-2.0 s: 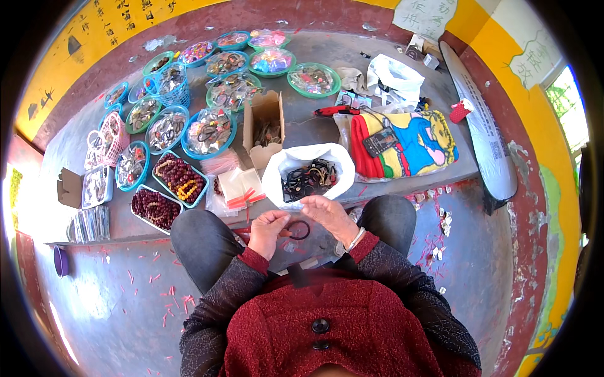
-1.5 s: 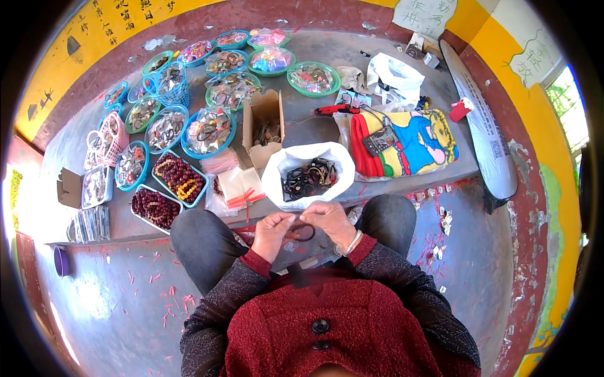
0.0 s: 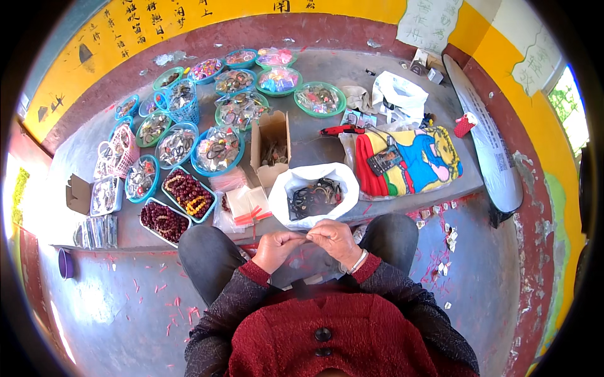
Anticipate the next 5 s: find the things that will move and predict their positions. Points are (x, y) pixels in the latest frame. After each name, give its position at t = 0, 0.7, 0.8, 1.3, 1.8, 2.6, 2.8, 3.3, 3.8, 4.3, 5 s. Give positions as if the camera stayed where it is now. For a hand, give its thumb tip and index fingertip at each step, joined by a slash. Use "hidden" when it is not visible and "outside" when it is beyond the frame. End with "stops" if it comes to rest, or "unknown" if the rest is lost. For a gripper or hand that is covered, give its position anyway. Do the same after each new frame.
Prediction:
dark hair tie in clear packet: (298, 243) (285, 215) (282, 193) (216, 154) stops
small clear bag with red seal strip: hidden hidden hidden hidden hidden hidden (247, 214) (278, 215) (294, 227) (299, 232) (299, 231)
left hand: (301, 241)/(303, 239) (275, 208)/(275, 210) (268, 184)/(269, 184) (243, 192)/(247, 193) (229, 227)/(228, 229) (239, 219)/(241, 223) (240, 213)/(241, 216) (264, 209)/(268, 214) (275, 218)/(282, 221) (292, 231)/(296, 232) (290, 228)/(295, 227)
right hand: (310, 238)/(312, 235) (322, 218)/(318, 215) (319, 221)/(315, 220) (311, 232)/(308, 231) (308, 239)/(306, 238) (307, 241)/(307, 240) (307, 241)/(307, 240) (309, 233)/(308, 217) (315, 225)/(310, 226) (309, 232)/(308, 233) (309, 236)/(307, 236)

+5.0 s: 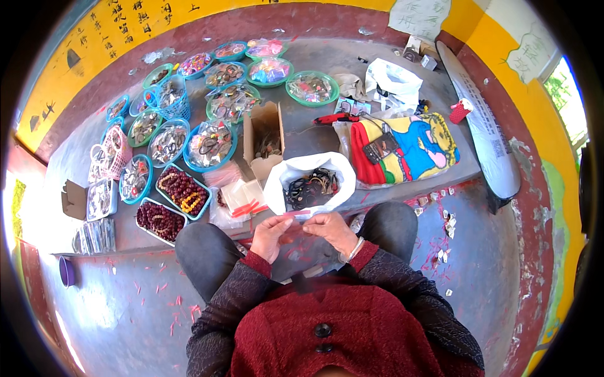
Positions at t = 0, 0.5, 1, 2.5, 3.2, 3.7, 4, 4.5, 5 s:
left hand: (287, 221)/(291, 220) (297, 228)/(299, 227) (292, 226)/(296, 226) (299, 233)/(303, 229) (301, 239)/(303, 235) (297, 229)/(301, 227) (299, 231)/(301, 229) (294, 227)/(299, 224) (285, 221)/(292, 217)
right hand: (306, 228)/(304, 228) (305, 229)/(306, 230) (303, 230)/(304, 228) (305, 229)/(304, 223) (307, 236)/(305, 231) (309, 224)/(309, 217) (306, 229)/(308, 226) (306, 225)/(306, 219) (305, 230)/(303, 230)

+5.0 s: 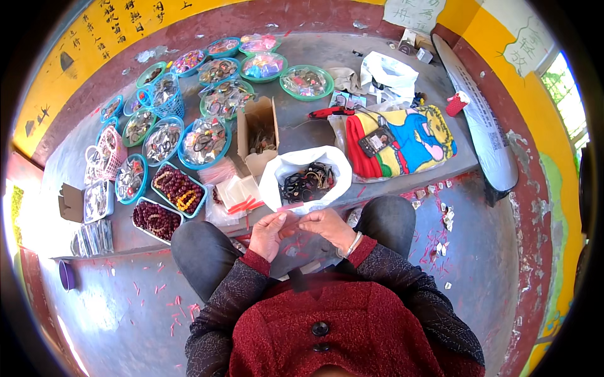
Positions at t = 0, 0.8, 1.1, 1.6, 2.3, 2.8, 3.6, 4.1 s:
left hand: (281, 217)/(287, 213) (269, 214)/(275, 208) (281, 217)/(290, 223) (284, 219)/(287, 223) (288, 226)/(293, 225) (297, 231)/(301, 233) (292, 231)/(298, 229) (285, 227)/(286, 225)
right hand: (302, 226)/(299, 225) (313, 215)/(317, 215) (313, 219)/(317, 218) (303, 234)/(302, 226) (302, 222)/(301, 220) (301, 224)/(299, 223) (300, 224)/(298, 221) (316, 204)/(313, 202)

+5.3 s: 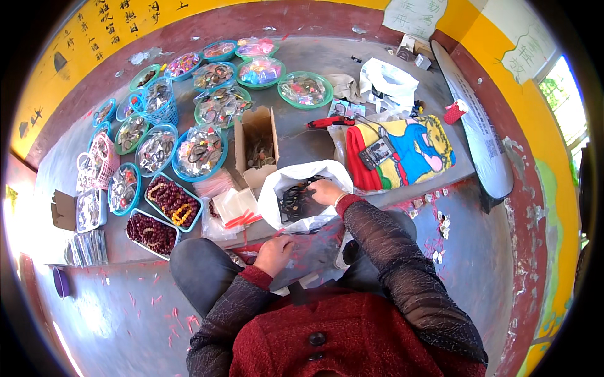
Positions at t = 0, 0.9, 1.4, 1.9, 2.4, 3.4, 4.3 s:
small clear bag with red seal strip: (298, 246) (297, 246) (296, 244) (292, 242) (290, 246) (292, 240) (288, 236)
dark hair tie with green beads: hidden (298, 196) (308, 184) (319, 205) (290, 237) (294, 233) hidden
left hand: (292, 245)/(292, 242) (293, 247)/(292, 243) (289, 245)/(288, 243) (285, 240)/(283, 239) (287, 245)/(284, 243) (289, 249)/(289, 243) (289, 239)/(281, 221)
right hand: (313, 194)/(309, 192) (301, 194)/(300, 195) (313, 177)/(311, 180) (316, 193)/(310, 193) (289, 228)/(280, 228) (297, 232)/(299, 231) (297, 236)/(299, 236)

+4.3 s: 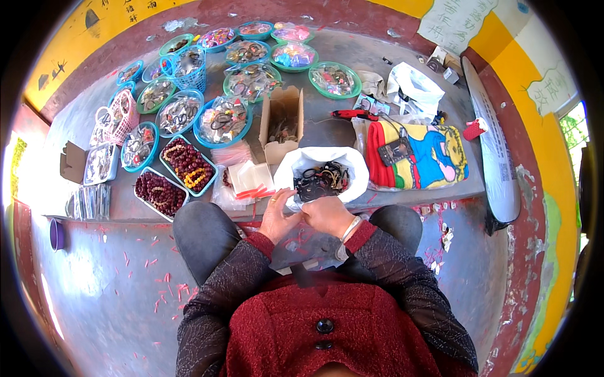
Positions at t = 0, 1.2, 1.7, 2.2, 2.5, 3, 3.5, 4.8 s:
dark hair tie with green beads: hidden (314, 218) (301, 214) (297, 211) (299, 207) (305, 197) (315, 192) (301, 212)
left hand: (300, 216)/(295, 197) (290, 216)/(290, 215) (298, 220)/(296, 220) (295, 217)/(299, 215) (294, 215)/(299, 212) (299, 215)/(303, 210) (291, 213)/(295, 211) (294, 208)/(303, 207)
right hand: (308, 215)/(310, 215) (301, 207)/(301, 209) (301, 212)/(296, 212) (303, 211)/(300, 208) (305, 212)/(305, 205) (306, 205)/(307, 198) (308, 196)/(311, 191) (305, 217)/(301, 209)

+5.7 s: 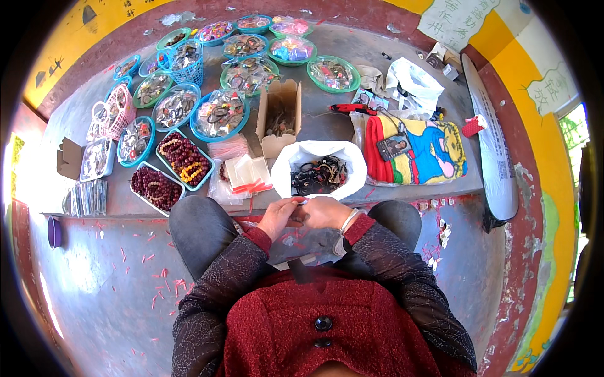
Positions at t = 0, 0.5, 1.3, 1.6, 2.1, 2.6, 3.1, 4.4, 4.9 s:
small clear bag with red seal strip: (296, 211) (300, 212) (292, 200) (292, 199) (297, 195) (295, 196) (292, 199) (296, 206) (296, 207)
dark hair tie with green beads: (296, 215) (299, 218) (293, 202) (293, 202) (297, 199) (295, 201) (294, 204) hidden hidden
left hand: (294, 202)/(303, 201) (297, 204)/(306, 203) (280, 192)/(290, 188) (281, 192)/(291, 188) (285, 195)/(292, 194) (283, 195)/(288, 185) (283, 193)/(290, 189) (295, 206)/(302, 202) (297, 210)/(302, 209)
right hand: (306, 221)/(305, 219) (306, 223)/(309, 223) (304, 193)/(304, 187) (303, 192)/(303, 192) (306, 186)/(302, 189) (303, 188)/(298, 190) (303, 189)/(298, 192) (301, 204)/(303, 204) (302, 206)/(305, 207)

